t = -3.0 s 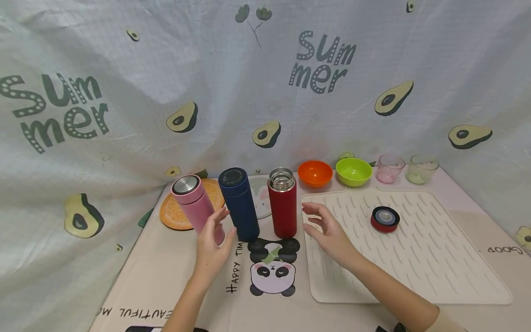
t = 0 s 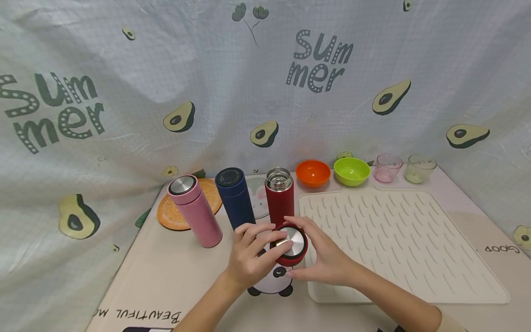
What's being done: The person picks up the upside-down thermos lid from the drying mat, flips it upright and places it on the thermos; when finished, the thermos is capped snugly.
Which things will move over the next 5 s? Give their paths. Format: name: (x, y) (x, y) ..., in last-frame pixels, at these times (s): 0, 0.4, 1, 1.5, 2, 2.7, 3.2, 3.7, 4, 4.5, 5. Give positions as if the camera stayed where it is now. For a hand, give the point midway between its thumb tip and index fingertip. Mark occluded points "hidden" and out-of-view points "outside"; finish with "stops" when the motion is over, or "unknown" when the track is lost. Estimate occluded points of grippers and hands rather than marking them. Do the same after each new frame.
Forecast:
red thermos lid with steel top: (290, 244) (290, 245) (289, 185) (280, 171) stops
left hand: (286, 244) (284, 242) (270, 200) (272, 186) stops
right hand: (281, 243) (279, 242) (280, 183) (272, 169) stops

